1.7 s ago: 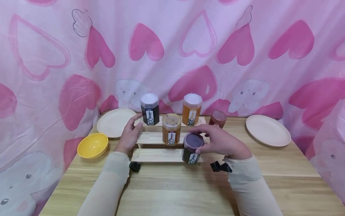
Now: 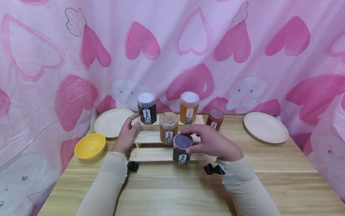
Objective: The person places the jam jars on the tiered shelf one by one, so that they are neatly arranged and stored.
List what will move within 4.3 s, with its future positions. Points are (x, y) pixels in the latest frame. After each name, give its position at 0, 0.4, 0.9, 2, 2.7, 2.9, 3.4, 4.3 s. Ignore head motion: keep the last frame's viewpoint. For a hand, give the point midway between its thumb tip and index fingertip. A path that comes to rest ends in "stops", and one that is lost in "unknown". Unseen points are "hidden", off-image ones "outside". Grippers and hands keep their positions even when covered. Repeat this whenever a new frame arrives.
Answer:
dark purple jam jar: (182, 149) (178, 150) (177, 150) (160, 153) (150, 150) (149, 149) (146, 147) (146, 147)
right hand: (183, 143) (178, 145) (180, 145) (162, 148) (151, 146) (150, 145) (149, 143) (189, 119)

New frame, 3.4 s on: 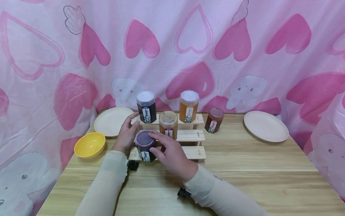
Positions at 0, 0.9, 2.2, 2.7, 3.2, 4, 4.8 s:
red jam jar: (214, 120) (214, 120) (214, 120) (215, 122) (215, 123) (219, 121) (201, 142)
right hand: (149, 142) (189, 118) (218, 110) (218, 112) (218, 114) (219, 111) (199, 137)

